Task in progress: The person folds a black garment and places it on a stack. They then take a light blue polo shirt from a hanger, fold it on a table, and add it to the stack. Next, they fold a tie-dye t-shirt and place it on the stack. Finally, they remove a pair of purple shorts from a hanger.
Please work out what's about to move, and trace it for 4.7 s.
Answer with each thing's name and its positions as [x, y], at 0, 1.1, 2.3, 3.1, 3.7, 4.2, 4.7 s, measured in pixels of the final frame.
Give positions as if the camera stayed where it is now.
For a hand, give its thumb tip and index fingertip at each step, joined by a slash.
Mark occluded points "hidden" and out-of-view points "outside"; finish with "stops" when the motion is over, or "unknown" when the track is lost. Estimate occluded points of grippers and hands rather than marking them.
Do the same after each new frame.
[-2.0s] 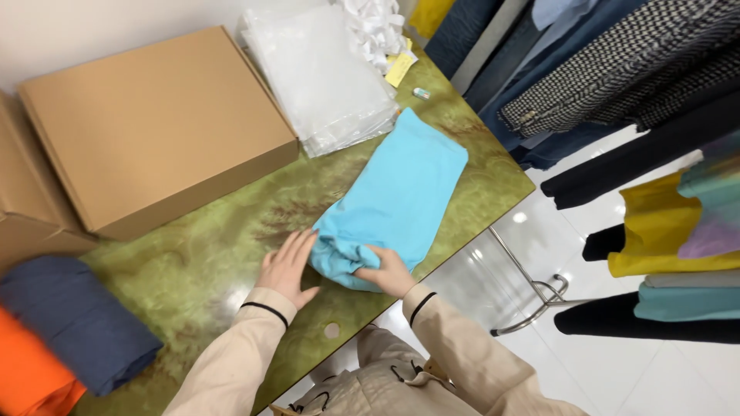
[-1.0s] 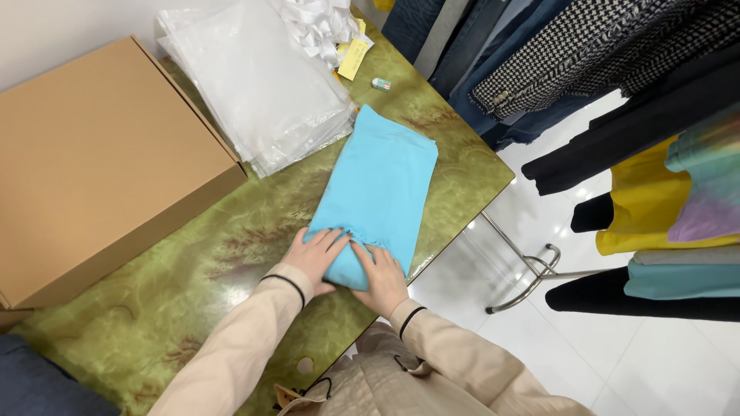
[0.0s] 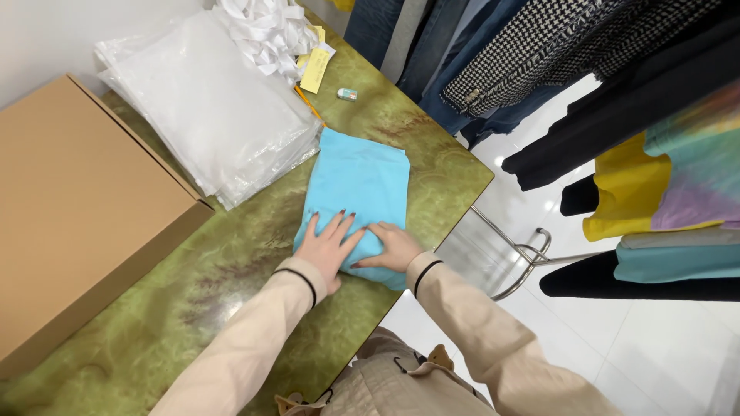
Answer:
light blue polo shirt: [358, 202] [349, 211] [348, 196] [349, 171] [325, 246] outside outside
left hand: [335, 277]/[363, 229] [346, 270]/[354, 228] [344, 220]/[352, 184] [354, 201]/[312, 180] [328, 248]/[316, 259] outside outside
right hand: [357, 267]/[366, 233] [379, 265]/[359, 229] [366, 224]/[356, 187] [352, 181]/[358, 159] [309, 260]/[317, 239] outside outside

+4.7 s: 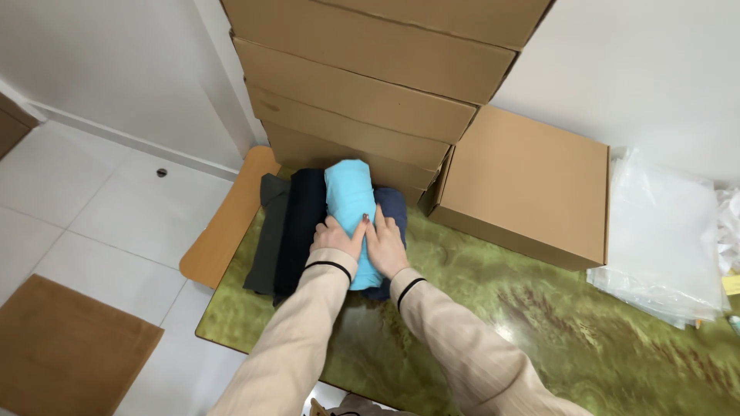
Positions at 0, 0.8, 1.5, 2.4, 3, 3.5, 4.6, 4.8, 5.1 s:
left hand: [368, 219]/[334, 227] [359, 228]/[330, 205] outside outside outside outside outside outside outside
right hand: [368, 219]/[377, 208] [379, 247]/[384, 226] outside unknown

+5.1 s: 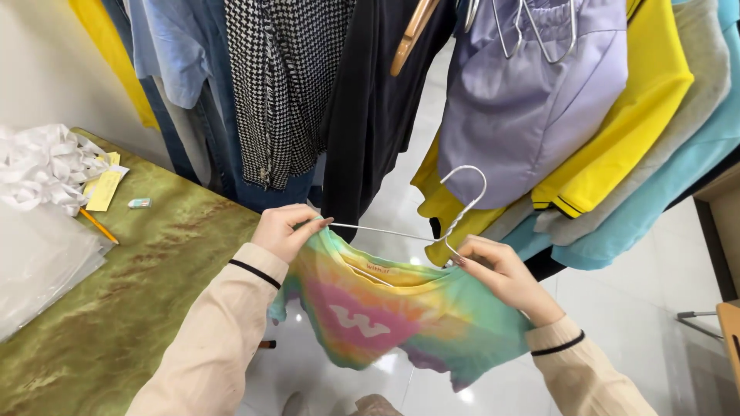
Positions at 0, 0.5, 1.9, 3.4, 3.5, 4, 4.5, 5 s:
tie-dye t-shirt: [393, 314] [377, 286] [398, 228] [339, 262] [324, 274] [234, 358] outside [130, 406]
white wire hanger: [422, 238] [407, 238] [585, 72] hidden hidden hidden hidden hidden
left hand: [328, 220]/[325, 230] [294, 198]/[298, 204] [399, 192]/[378, 200] [345, 185]/[334, 199] [328, 200]/[322, 212] [117, 346]/[125, 358] outside outside
right hand: [457, 257]/[454, 269] [434, 244]/[435, 260] outside/[580, 16] [406, 226]/[404, 175] [380, 260]/[367, 203] [257, 329]/[258, 318] [100, 313]/[92, 305] [18, 310]/[13, 300]

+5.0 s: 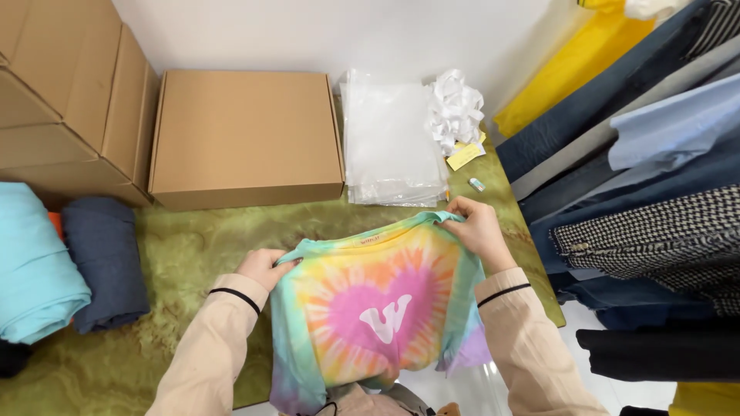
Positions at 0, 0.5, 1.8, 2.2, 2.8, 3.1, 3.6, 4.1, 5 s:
tie-dye t-shirt: [376, 310] [369, 275] [359, 287] [353, 286] [354, 284] [352, 285] [348, 285] [348, 288] [264, 316]
left hand: [297, 265]/[289, 270] [289, 245]/[273, 234] [259, 239]/[240, 247] [236, 269]/[235, 269] [234, 274]/[221, 281] [211, 288]/[204, 290] [204, 293]/[188, 288] [215, 291]/[200, 281] [118, 324]/[156, 316]
right hand: [441, 224]/[447, 218] [428, 195]/[439, 180] [462, 265]/[465, 265] [467, 259]/[470, 259] [461, 259]/[464, 260] [465, 253]/[466, 253] [453, 252]/[462, 247] [450, 252]/[455, 252] [147, 338]/[143, 323]

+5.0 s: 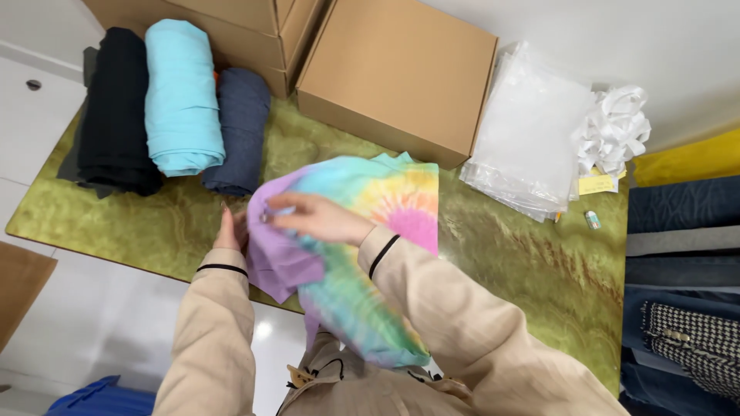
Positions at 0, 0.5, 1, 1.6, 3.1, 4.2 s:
tie-dye t-shirt: [353, 248] [352, 256] [360, 252] [534, 259] [518, 254] [498, 263]
left hand: [229, 193]/[254, 201] [261, 232]/[237, 219] [273, 218]/[265, 214] [516, 146]/[521, 135] [478, 258]/[469, 234] [433, 227]/[422, 217]
right hand: [275, 221]/[269, 205] [422, 198]/[446, 188] [429, 204]/[436, 205] [622, 296]/[626, 301] [490, 274]/[491, 271] [582, 288]/[606, 291]

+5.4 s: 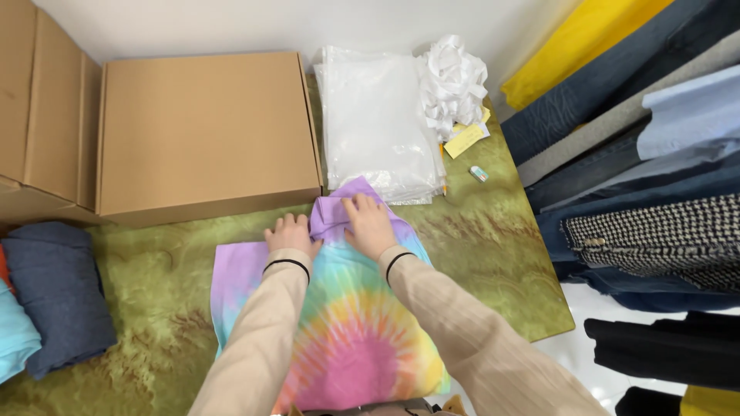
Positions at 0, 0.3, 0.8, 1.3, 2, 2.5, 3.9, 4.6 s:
tie-dye t-shirt: [341, 312] [337, 306] [342, 307] [345, 309] [335, 312] [338, 308] [334, 323] [305, 290]
left hand: [319, 242]/[303, 226] [309, 233]/[304, 226] [313, 226]/[312, 222] [327, 260]/[330, 254] [320, 292]/[320, 286] [323, 283]/[315, 271] [335, 322]/[339, 301] [314, 294]/[314, 260]
right hand: [348, 232]/[344, 202] [347, 215]/[347, 209] [365, 221]/[364, 218] [372, 240]/[374, 220] [401, 266]/[397, 267] [401, 244]/[398, 239] [409, 287]/[408, 269] [353, 241]/[358, 229]

